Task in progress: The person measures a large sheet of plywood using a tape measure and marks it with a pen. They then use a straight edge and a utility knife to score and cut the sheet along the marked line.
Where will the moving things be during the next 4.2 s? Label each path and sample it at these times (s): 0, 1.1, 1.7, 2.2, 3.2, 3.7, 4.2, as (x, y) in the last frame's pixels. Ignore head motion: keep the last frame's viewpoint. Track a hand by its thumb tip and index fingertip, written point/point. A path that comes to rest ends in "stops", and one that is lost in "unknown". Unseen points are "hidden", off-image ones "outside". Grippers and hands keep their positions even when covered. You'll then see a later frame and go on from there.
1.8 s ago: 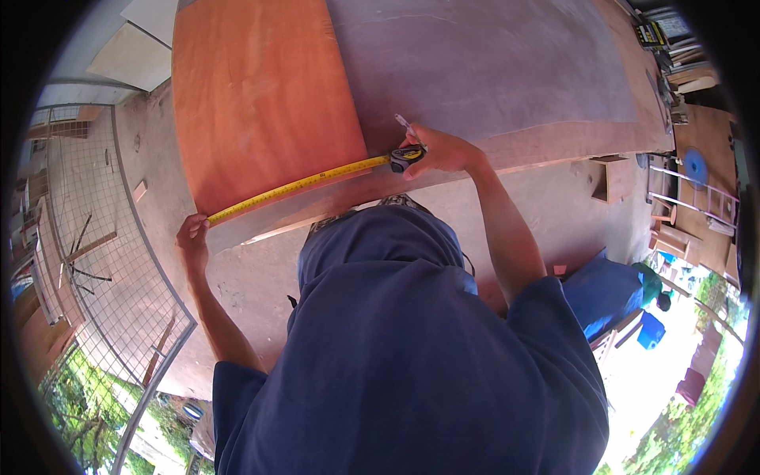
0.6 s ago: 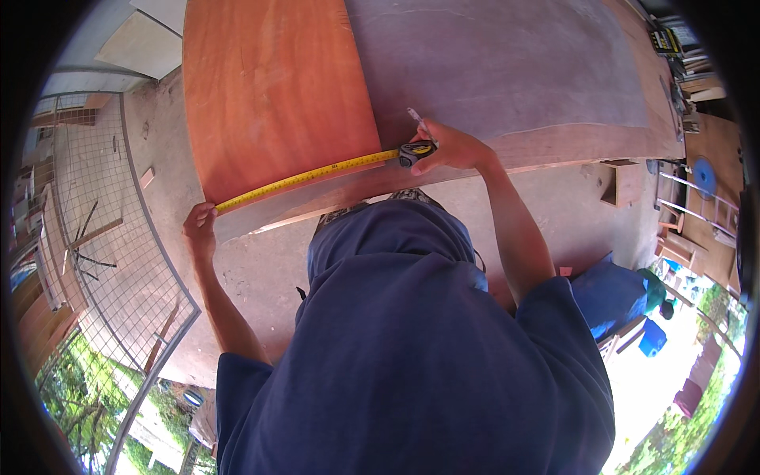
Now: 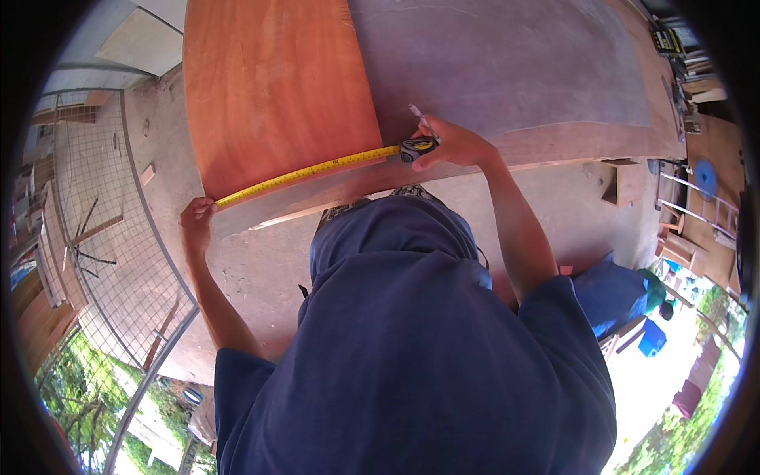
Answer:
right hand: (416, 168)/(424, 136) (415, 156)/(420, 139) (413, 164)/(418, 143) (407, 158)/(407, 138) stops

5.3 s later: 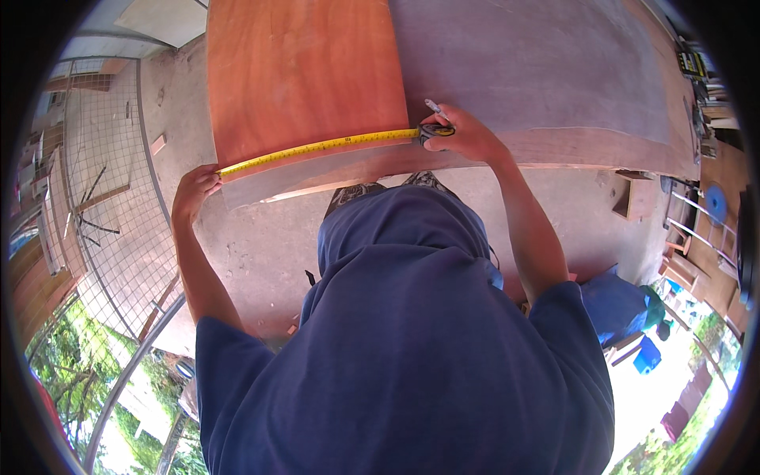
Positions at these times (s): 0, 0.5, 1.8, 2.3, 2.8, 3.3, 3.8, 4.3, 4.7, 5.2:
yellow and black tape measure: (435, 132) (439, 131) (451, 128) (576, 142) (570, 97) (575, 86) (578, 87) (600, 102) stops
orange plywood panel: (304, 62) (304, 62) (304, 62) (304, 62) (304, 62) (304, 62) (304, 62) (304, 62) (298, 27) (300, 32)
silver pen: (435, 108) (439, 104) (461, 103) (577, 121) (552, 70) (556, 64) (561, 73) (605, 82) (460, 74) (429, 70)
left hand: (215, 174)/(219, 167) (218, 175)/(219, 174) (209, 172)/(208, 168) (286, 89)/(291, 84) (243, 84)/(248, 76) (210, 104)/(214, 95) (237, 91)/(242, 84) (235, 149)/(209, 159) (240, 129)/(219, 146) (226, 139)/(232, 147)
right hand: (428, 144)/(429, 125) (434, 144)/(436, 123) (447, 144)/(457, 122) (556, 151)/(569, 137) (541, 98)/(557, 95) (558, 93)/(568, 86) (556, 98)/(565, 87) (588, 97)/(595, 97) (467, 82)/(470, 79) (414, 73)/(418, 92)

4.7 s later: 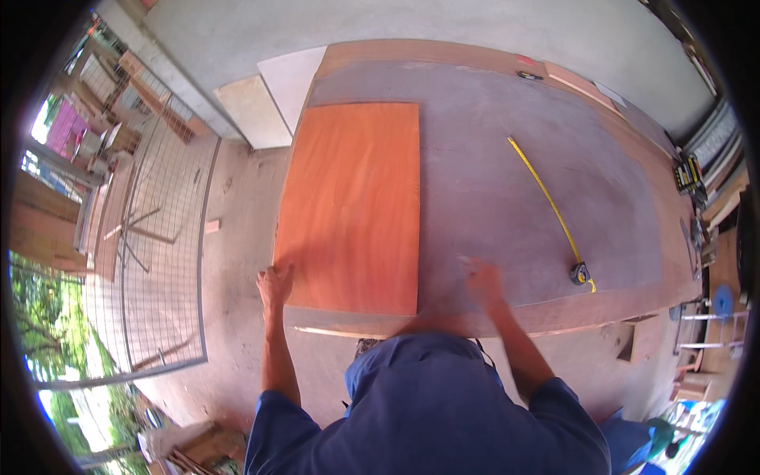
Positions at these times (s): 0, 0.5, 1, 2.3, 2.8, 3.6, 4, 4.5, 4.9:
orange plywood panel: (354, 199) (355, 204) (386, 219) outside outside outside outside hidden hidden
silver pen: (467, 260) (443, 256) (466, 246) outside outside hidden hidden (516, 408) hidden
left hand: (294, 265)/(273, 270) (281, 269)/(283, 275) (288, 263)/(304, 255) outside outside unknown
right hand: (471, 267)/(474, 264) (431, 258)/(432, 273) (461, 233)/(448, 249) outside outside outside outside (514, 406)/(517, 406) (565, 275)/(588, 258)

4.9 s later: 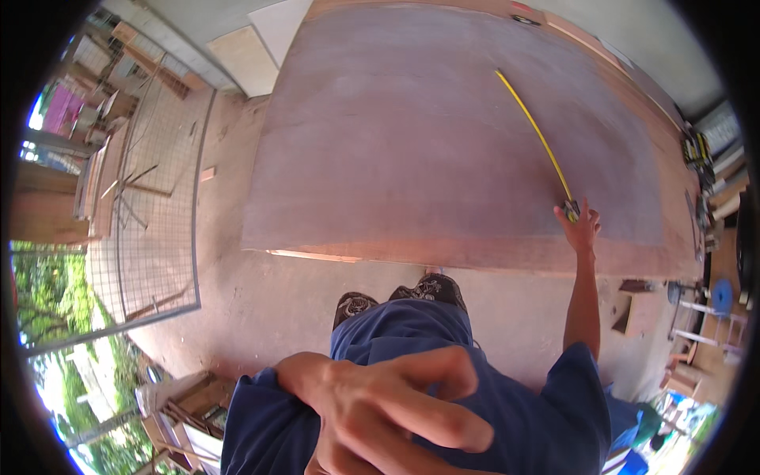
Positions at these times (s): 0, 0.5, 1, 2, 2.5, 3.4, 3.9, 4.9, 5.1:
yellow and black tape measure: (571, 211) (522, 221) (421, 235) (428, 227) (426, 232) (425, 238) stops
silver pen: hidden hidden hidden (418, 214) (416, 221) (428, 226) stops
left hand: (401, 456)/(434, 450) (350, 247)/(330, 233) (258, 216)/(258, 212) (251, 205)/(248, 200) (249, 215)/(245, 214) (249, 216)/(250, 216) (249, 217)/(251, 216) (386, 229)/(387, 223) (386, 230)/(386, 225)
right hand: (558, 215)/(584, 201) (524, 236)/(518, 212) (445, 251)/(438, 231) (424, 241)/(427, 214) (426, 246)/(427, 223) (433, 248)/(437, 227) (432, 246)/(439, 226) (424, 249)/(433, 231) (419, 249)/(432, 229)

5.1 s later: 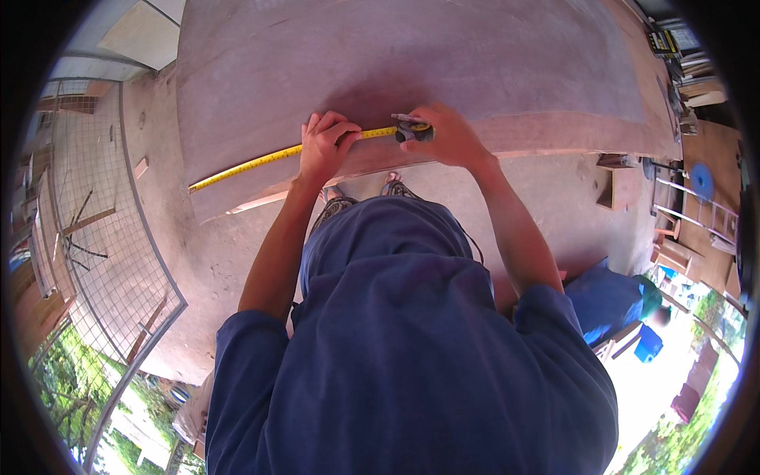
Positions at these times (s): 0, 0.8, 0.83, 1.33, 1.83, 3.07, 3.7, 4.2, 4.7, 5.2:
yellow and black tape measure: (413, 132) (409, 132) (408, 134) (429, 130) (470, 125) (469, 140) (479, 139) stops
silver pen: (404, 116) (396, 120) (394, 120) (414, 118) (461, 117) (394, 133) (389, 129) (391, 124) (395, 118) (396, 119)
left hand: (358, 136)/(357, 131) (359, 136)/(358, 131) (359, 135)/(358, 131) (359, 135)/(357, 133) (357, 135)/(354, 131) (195, 198)/(196, 199) (195, 196)/(194, 193) (191, 196)/(191, 194) (195, 196)/(193, 195) (191, 194)/(185, 190)
right hand: (406, 147)/(413, 121) (400, 142)/(412, 120) (399, 141)/(412, 120) (421, 142)/(431, 121) (455, 137)/(463, 116) (399, 133)/(396, 128) (396, 137)/(399, 129) stops

